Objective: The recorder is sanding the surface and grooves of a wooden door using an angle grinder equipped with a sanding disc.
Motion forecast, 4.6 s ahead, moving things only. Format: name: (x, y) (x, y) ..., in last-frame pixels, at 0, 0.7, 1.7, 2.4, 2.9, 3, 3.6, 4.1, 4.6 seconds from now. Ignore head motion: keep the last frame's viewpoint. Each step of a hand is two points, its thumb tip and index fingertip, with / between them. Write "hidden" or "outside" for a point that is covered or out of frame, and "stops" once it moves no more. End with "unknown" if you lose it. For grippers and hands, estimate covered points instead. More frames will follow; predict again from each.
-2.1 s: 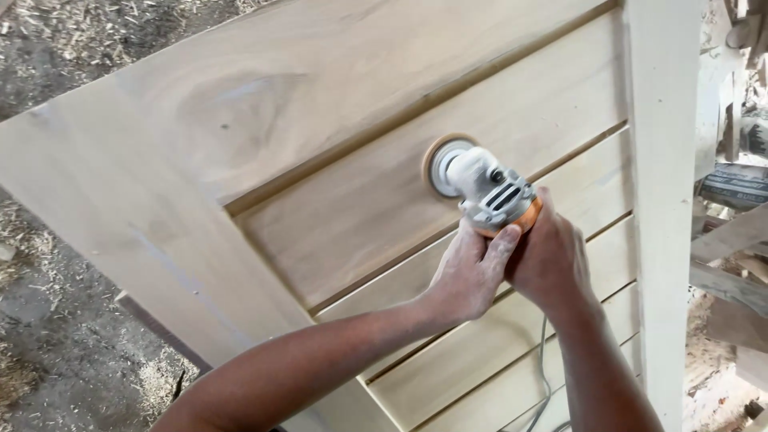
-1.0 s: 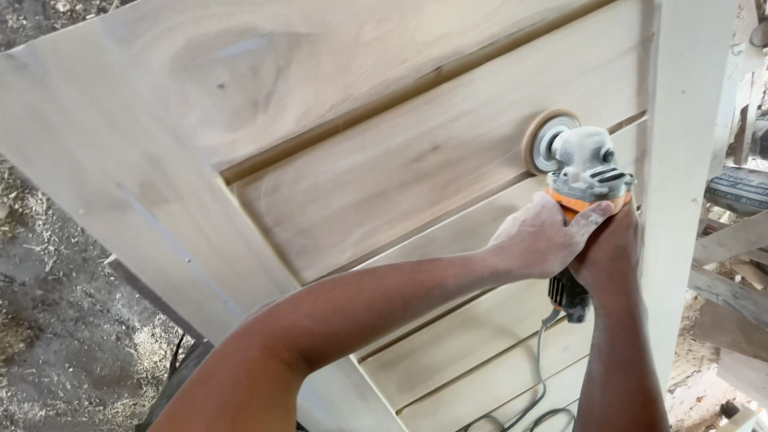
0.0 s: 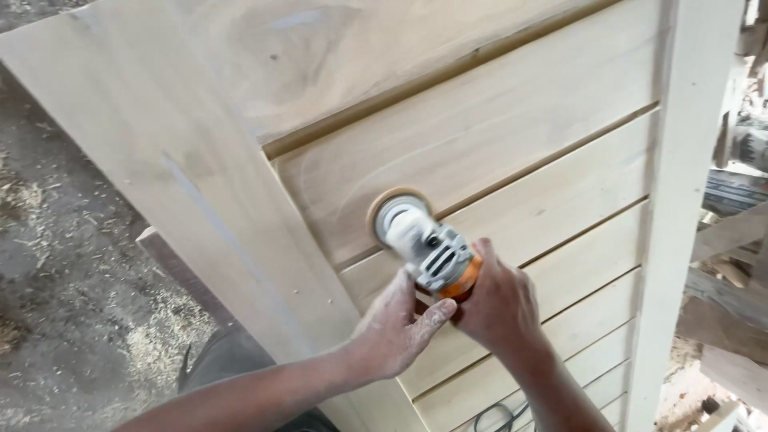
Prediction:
orange and grey angle grinder: (438, 258) (559, 179) (255, 238) (250, 222) (214, 147) (271, 134) (469, 130) (453, 118) (532, 114)
left hand: (451, 296)/(437, 274) (385, 319)/(393, 274) outside outside (18, 154)/outside (93, 173)/outside (188, 216)/(57, 109) (204, 220)/(89, 123) (199, 218)/(88, 124)
right hand: (433, 297)/(473, 244) (524, 201)/(572, 178) (244, 299)/(302, 235) (239, 278)/(296, 215) (218, 210)/(272, 139) (259, 198)/(331, 127) (440, 179)/(501, 139) (427, 162)/(475, 132) (503, 149)/(549, 119)

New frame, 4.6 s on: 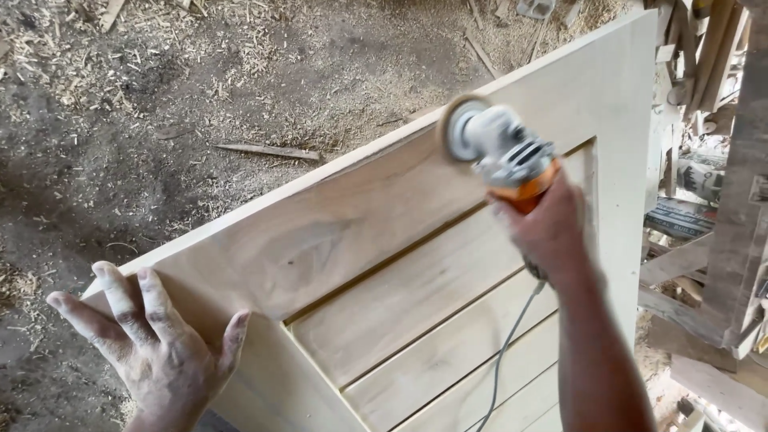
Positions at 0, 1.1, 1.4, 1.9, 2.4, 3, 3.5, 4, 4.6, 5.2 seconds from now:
orange and grey angle grinder: (516, 166) (470, 193) (331, 241) (402, 223) (547, 145) (574, 106) (322, 212) (363, 158) (595, 45) (350, 169)
left hand: (241, 322)/(131, 277) (198, 301)/(98, 251) (168, 308)/(66, 253) (164, 296)/(42, 264) (188, 246)/(100, 201) (196, 268)/(101, 232) (176, 283)/(60, 238) (157, 277)/(34, 247) (114, 279)/outside (44, 287)/outside
right hand: (490, 205)/(533, 167) (436, 224)/(483, 190) (331, 283)/(366, 237) (390, 266)/(435, 221) (518, 172)/(549, 154) (548, 122)/(571, 109) (316, 252)/(354, 210) (355, 206)/(403, 149) (563, 60)/(590, 45) (336, 219)/(389, 205)

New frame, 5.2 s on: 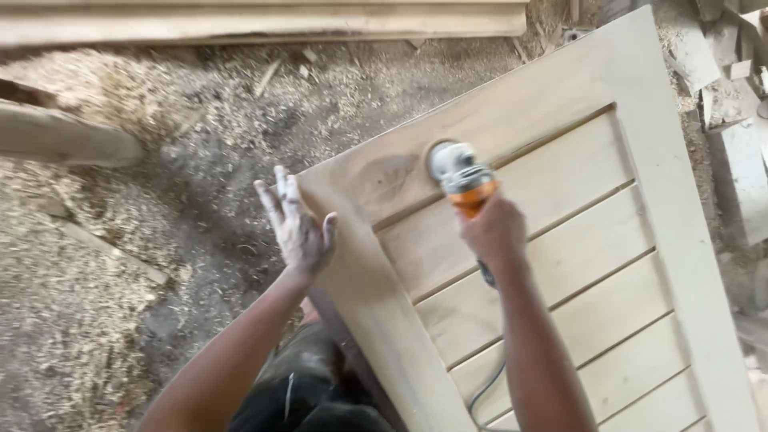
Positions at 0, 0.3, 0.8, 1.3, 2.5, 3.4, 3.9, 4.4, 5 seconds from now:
orange and grey angle grinder: (466, 182) (414, 225) (482, 410) (477, 413) (487, 280) (511, 393) outside (504, 389) (475, 295)
left hand: (335, 210)/(286, 174) (325, 231)/(303, 192) (408, 217)/(401, 211) (404, 230)/(400, 225) (382, 217)/(381, 216) (450, 309)/(475, 243) (457, 314)/(477, 253) (455, 293)/(482, 239) (478, 225)/(472, 165)
right hand: (456, 210)/(484, 205) (408, 265)/(437, 253) (459, 416)/(484, 424) (453, 415)/(468, 430) (462, 306)/(501, 298) (491, 399)/(500, 411) outside (486, 392)/(498, 406) (456, 314)/(482, 316)

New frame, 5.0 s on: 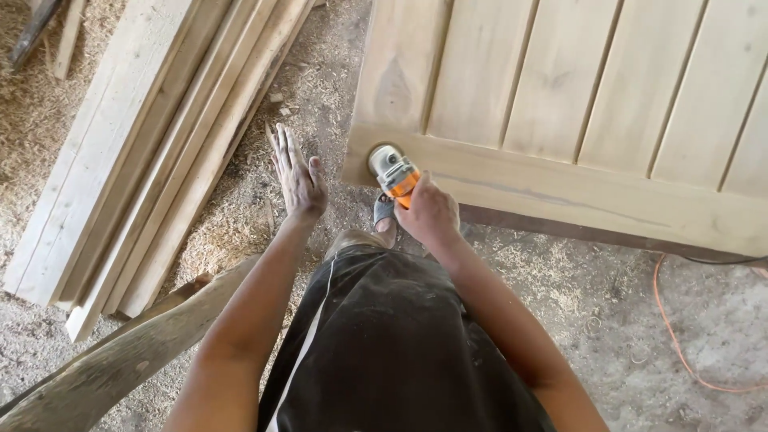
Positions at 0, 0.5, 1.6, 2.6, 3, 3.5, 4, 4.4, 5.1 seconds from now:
orange and grey angle grinder: (397, 178) (454, 190) (393, 177) (449, 177) (517, 175) (566, 211) (478, 213) (559, 216) (639, 228)
black power cord: (720, 262) (720, 262) (720, 262) (720, 262) (720, 262) (720, 262) (720, 262) (720, 262) (630, 45)
left hand: (313, 156)/(283, 128) (364, 154)/(343, 120) (288, 163)/(252, 139) (377, 194)/(349, 150) (394, 195)/(362, 147) (390, 196)/(361, 153) (391, 184)/(352, 146) (403, 174)/(361, 137) (570, 104)/(554, 90)
right hand: (396, 203)/(424, 181) (445, 215)/(471, 203) (390, 205)/(421, 181) (444, 203)/(473, 184) (505, 199)/(526, 194) (546, 223)/(573, 225) (478, 240)/(499, 226) (546, 240)/(568, 233) (618, 231)/(640, 232)

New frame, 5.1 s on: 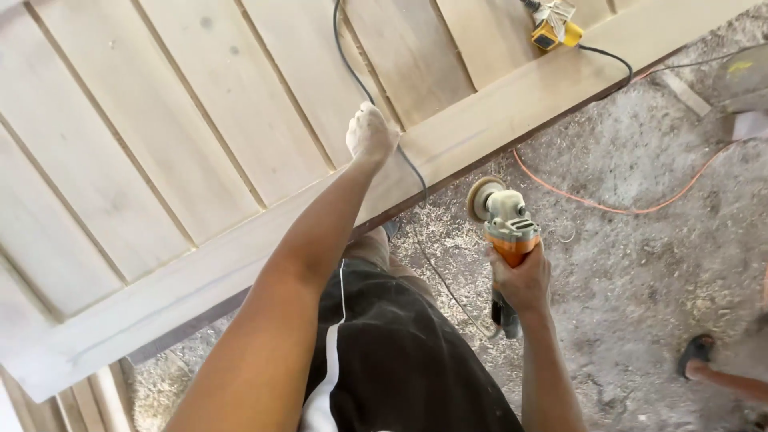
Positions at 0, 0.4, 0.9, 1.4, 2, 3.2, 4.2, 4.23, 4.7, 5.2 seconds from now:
orange and grey angle grinder: (511, 236) (421, 193) (339, 185) (485, 124) (404, 158) (490, 168) (418, 198) (425, 200) (503, 148) (576, 97)
black power cord: (364, 90) (280, 85) (225, 72) (233, 74) (241, 92) (180, 96) stops
left hand: (396, 124)/(372, 117) (255, 151)/(260, 159) (228, 144)/(226, 156) (220, 141)/(224, 158) (229, 144)/(229, 154) (351, 214)/(322, 172) (350, 204)/(302, 174) (349, 204)/(302, 173) (381, 196)/(329, 159) (453, 153)/(426, 107)
right hand: (490, 249)/(516, 238) (415, 216)/(440, 200) (346, 212)/(361, 185) (473, 149)/(498, 127) (400, 185)/(423, 165) (476, 192)/(501, 177) (429, 227)/(444, 195) (436, 222)/(451, 189) (501, 176)/(526, 156) (569, 127)/(593, 102)

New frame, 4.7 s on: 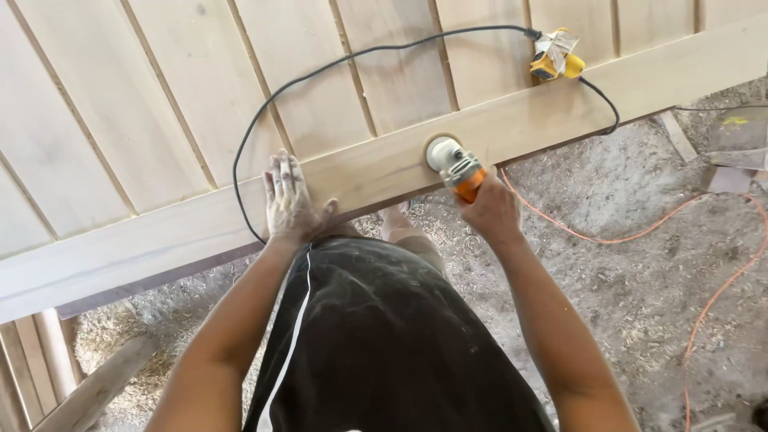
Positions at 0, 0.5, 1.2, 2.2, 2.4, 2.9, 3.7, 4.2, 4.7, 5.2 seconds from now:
orange and grey angle grinder: (461, 170) (537, 132) (606, 190) (448, 126) (519, 108) (662, 64) (360, 141) (503, 139) (675, 96) (661, 65)
yellow taped extension socket: (556, 59) (556, 59) (474, 95) (252, 97) (257, 96) (270, 108) (256, 125) (267, 129) stops
left hand: (336, 201)/(287, 156) (412, 169)/(390, 119) (475, 100)/(488, 95) (320, 120)/(290, 84) (327, 118)/(290, 84) (331, 132)/(292, 96) (281, 152)/(288, 119) (383, 158)/(364, 112) (457, 150)/(437, 101) (455, 145)/(447, 102)
right hand: (455, 198)/(481, 182) (527, 160)/(552, 139) (580, 203)/(602, 199) (444, 153)/(468, 133) (508, 131)/(537, 116) (638, 76)/(671, 74) (370, 164)/(386, 140) (492, 162)/(517, 149) (650, 104)/(677, 103) (635, 80)/(658, 73)

